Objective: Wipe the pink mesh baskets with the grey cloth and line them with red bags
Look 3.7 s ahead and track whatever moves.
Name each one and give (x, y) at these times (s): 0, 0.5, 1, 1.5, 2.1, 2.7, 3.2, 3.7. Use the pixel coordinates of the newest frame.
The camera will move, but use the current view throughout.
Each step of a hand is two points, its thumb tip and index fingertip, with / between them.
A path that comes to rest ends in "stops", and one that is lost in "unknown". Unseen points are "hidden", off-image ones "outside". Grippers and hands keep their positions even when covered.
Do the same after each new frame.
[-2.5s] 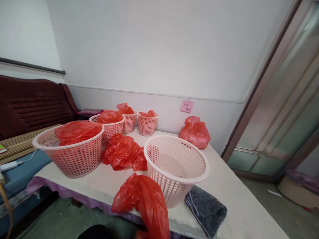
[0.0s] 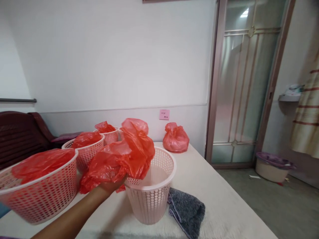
pink mesh basket: (151, 187) (151, 187) (151, 187) (151, 187) (151, 187) (141, 184) (151, 182) (151, 182)
red plastic bag: hidden (142, 167) (151, 168) (146, 166) (142, 176) (133, 201) (129, 182) (141, 182)

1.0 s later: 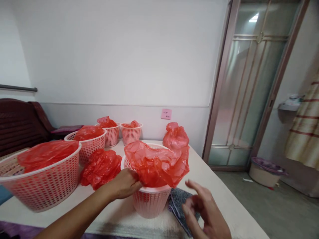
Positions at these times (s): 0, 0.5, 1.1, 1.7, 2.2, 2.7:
pink mesh basket: (150, 193) (150, 193) (150, 193) (146, 179) (156, 178) (156, 178)
red plastic bag: (157, 165) (153, 163) (148, 172) (139, 194) (135, 176) (147, 177)
left hand: (144, 180)/(141, 188) (133, 154)/(138, 158) (132, 168)/(133, 163) (135, 174)/(133, 170) (112, 155)/(111, 151) (131, 209)/(132, 211)
right hand: (187, 203)/(188, 183) (173, 174)/(168, 175) (164, 198)/(161, 199) (150, 220)/(153, 221) (168, 206)/(165, 209) (190, 174)/(183, 170)

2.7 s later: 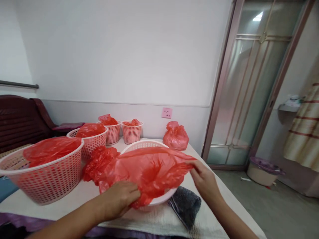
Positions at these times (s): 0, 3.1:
pink mesh basket: (149, 178) (138, 189)
red plastic bag: (149, 173) (145, 198)
right hand: (190, 170)/(183, 167) (147, 237)/outside

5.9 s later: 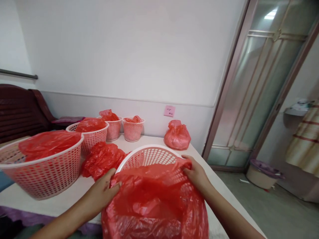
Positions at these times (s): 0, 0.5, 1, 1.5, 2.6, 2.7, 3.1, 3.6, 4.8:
pink mesh basket: (154, 196) (152, 194) (153, 196) (157, 197) (162, 197) (162, 197) (162, 197) (164, 195) (167, 198)
red plastic bag: (155, 202) (155, 205) (153, 196) (158, 196) (162, 195) (162, 195) (162, 195) (165, 193) (168, 196)
left hand: (124, 179)/(123, 177) (156, 175)/(153, 180) (141, 148)/(139, 154) (143, 149)/(140, 157) (148, 142)/(144, 150) (148, 141)/(143, 148) (146, 142)/(144, 147) (147, 137)/(146, 143) (132, 160)/(134, 163)
right hand: (183, 165)/(181, 155) (183, 168)/(177, 161) (181, 169)/(176, 160) (189, 157)/(185, 161) (185, 154)/(186, 160) (185, 154)/(186, 160) (185, 156)/(185, 160) (184, 151)/(182, 150) (183, 162)/(186, 165)

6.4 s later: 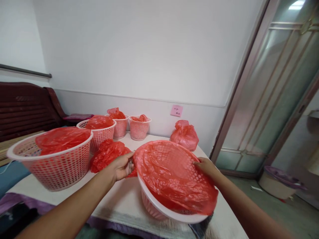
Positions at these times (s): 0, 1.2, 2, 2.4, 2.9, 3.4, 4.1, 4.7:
pink mesh basket: (170, 186) (165, 182) stops
red plastic bag: (173, 177) (169, 166) stops
left hand: (136, 151)/(137, 155) (139, 154)/(137, 163) (143, 164)/(143, 167) (141, 169)/(140, 172) (140, 174)/(138, 174) (138, 176)/(135, 176) (144, 180)/(142, 177) (142, 167)/(141, 174)
right hand: (193, 163)/(193, 166) (188, 159)/(190, 162) (197, 173)/(196, 171) (208, 185)/(206, 182) (186, 190)/(181, 187) (185, 193)/(180, 184) (183, 195)/(179, 193) (188, 200)/(186, 204)

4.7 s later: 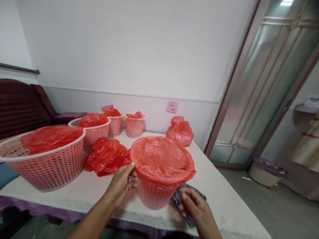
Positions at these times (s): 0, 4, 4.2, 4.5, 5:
pink mesh basket: (159, 175) (156, 199) (154, 193) (162, 189) (169, 182)
red plastic bag: (162, 161) (158, 198) (152, 189) (162, 187) (172, 172)
right hand: (181, 192)/(179, 196) (198, 185)/(198, 191) (210, 179)/(205, 182) (197, 182)/(196, 171) (195, 166)/(196, 163)

